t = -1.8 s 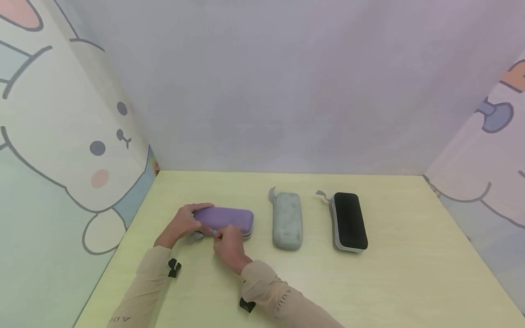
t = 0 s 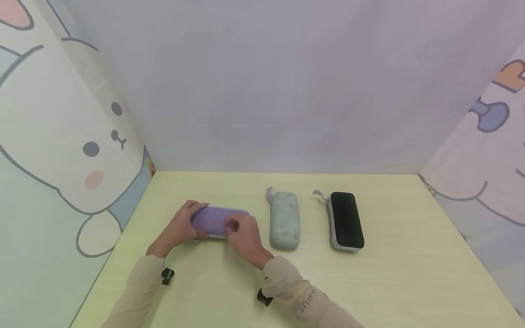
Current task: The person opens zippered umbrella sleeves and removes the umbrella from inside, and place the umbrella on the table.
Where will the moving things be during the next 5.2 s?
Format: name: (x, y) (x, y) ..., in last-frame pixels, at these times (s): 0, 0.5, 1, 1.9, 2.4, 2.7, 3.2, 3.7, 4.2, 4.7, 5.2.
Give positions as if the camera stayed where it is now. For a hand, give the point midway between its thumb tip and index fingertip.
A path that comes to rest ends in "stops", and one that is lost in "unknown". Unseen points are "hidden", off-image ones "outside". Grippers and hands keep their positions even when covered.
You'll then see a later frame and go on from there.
purple zippered umbrella case: (221, 222) (223, 223) (222, 225) (216, 240) (216, 243) stops
left hand: (204, 222) (207, 223) (206, 226) (194, 250) (192, 268) (191, 271) (192, 268) (190, 269) (190, 267) (190, 260) (189, 260)
right hand: (224, 229) (239, 219) (250, 212) (235, 224) (233, 226) (233, 226) (233, 228) (234, 230) (232, 231) (230, 227) (232, 224)

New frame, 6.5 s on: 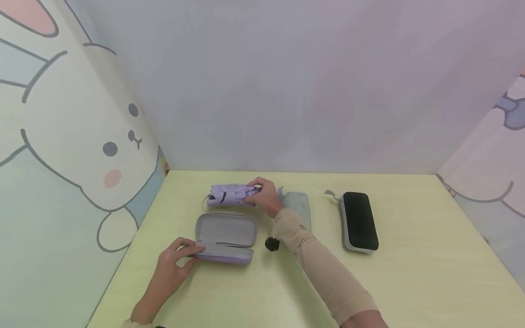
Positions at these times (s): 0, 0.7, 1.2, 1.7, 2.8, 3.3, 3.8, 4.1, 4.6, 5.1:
left hand: (198, 260) (198, 262) (198, 264) (201, 263) (242, 229) (283, 227) (297, 229) (301, 231) (302, 232) (296, 231)
right hand: (244, 196) (246, 197) (245, 196) (249, 195) (285, 177) (289, 180) (288, 186) (285, 191) (287, 195) (289, 197)

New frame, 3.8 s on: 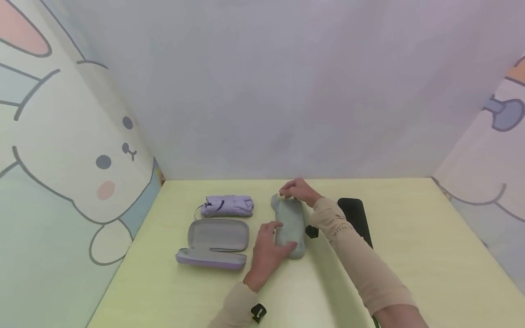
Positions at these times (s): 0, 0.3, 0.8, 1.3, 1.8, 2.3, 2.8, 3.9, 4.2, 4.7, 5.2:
right hand: (281, 193) (279, 198) (281, 202) (283, 204) (289, 205) stops

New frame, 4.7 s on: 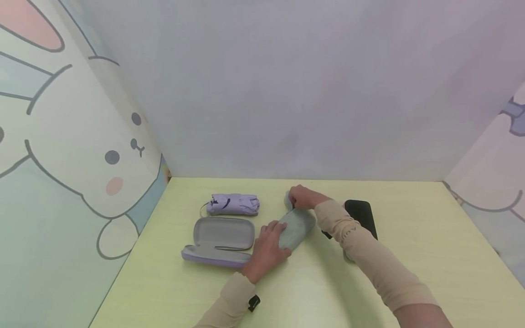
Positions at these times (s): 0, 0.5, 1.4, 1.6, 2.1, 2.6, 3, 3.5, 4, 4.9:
right hand: (297, 207) (296, 207) (300, 206) (300, 206) (300, 204) (305, 205) (306, 206) (309, 207) (311, 207) (314, 208)

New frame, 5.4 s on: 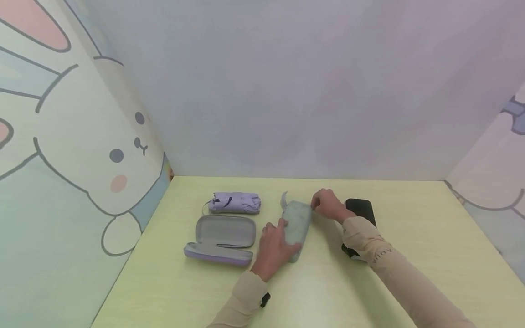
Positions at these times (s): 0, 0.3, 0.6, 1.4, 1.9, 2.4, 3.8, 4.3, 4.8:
right hand: (317, 210) (318, 211) (318, 214) (318, 216) (319, 216) (319, 217) (321, 223) stops

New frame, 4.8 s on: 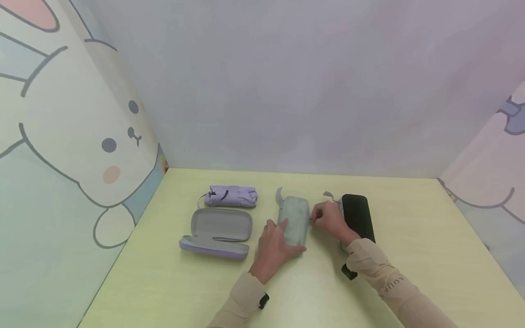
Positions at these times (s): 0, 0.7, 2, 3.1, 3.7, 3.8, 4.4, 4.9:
right hand: (318, 222) (317, 225) (319, 231) (319, 236) (320, 239) (320, 240) (319, 242) (319, 245)

